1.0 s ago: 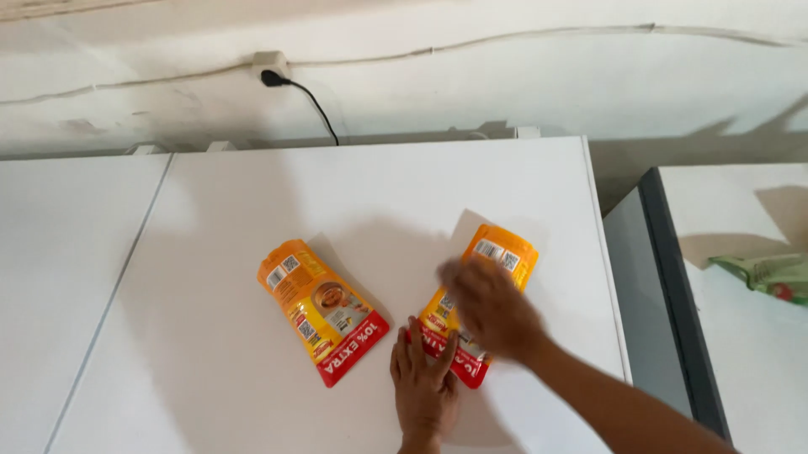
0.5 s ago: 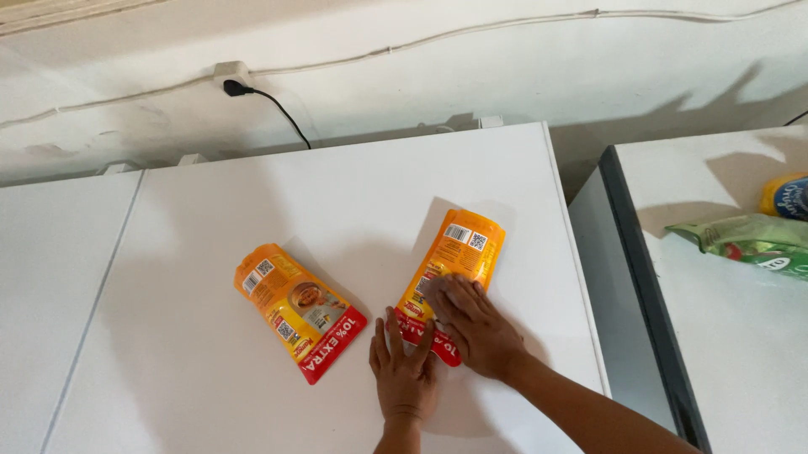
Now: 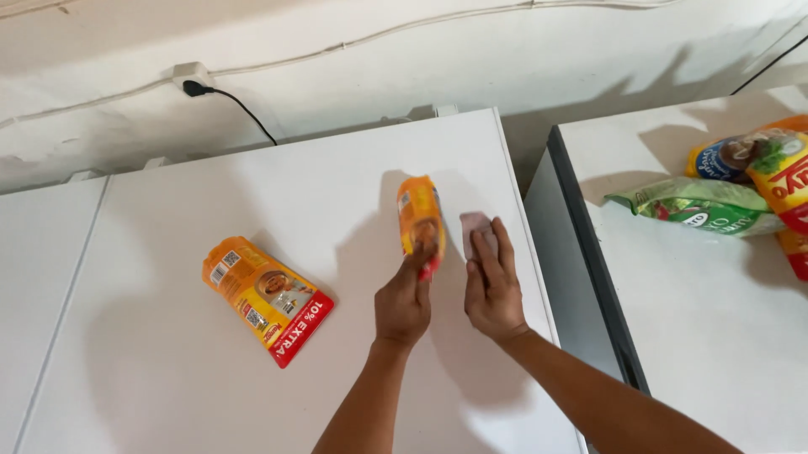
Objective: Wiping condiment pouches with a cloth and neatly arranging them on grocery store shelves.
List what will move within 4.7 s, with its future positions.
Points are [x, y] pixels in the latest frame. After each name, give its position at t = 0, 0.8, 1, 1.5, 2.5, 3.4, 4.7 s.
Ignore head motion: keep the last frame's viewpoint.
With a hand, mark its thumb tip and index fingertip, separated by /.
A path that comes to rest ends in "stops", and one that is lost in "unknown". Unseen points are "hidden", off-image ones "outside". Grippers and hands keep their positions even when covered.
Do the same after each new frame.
yellow Mamayo mayonnaise pouch with red top: [420, 224] [429, 304] [429, 313] [413, 265] outside hidden hidden
small brownish-pink wiping cloth: [477, 236] [412, 242] [419, 258] [461, 316] [676, 159] hidden hidden
left hand: [437, 287]/[443, 260] [383, 350]/[397, 336] [382, 348]/[402, 339] [362, 277]/[376, 276] unknown
right hand: [473, 264]/[474, 233] [416, 271]/[410, 235] [420, 294]/[404, 258] [477, 323]/[469, 322] [720, 91]/[667, 83] unknown

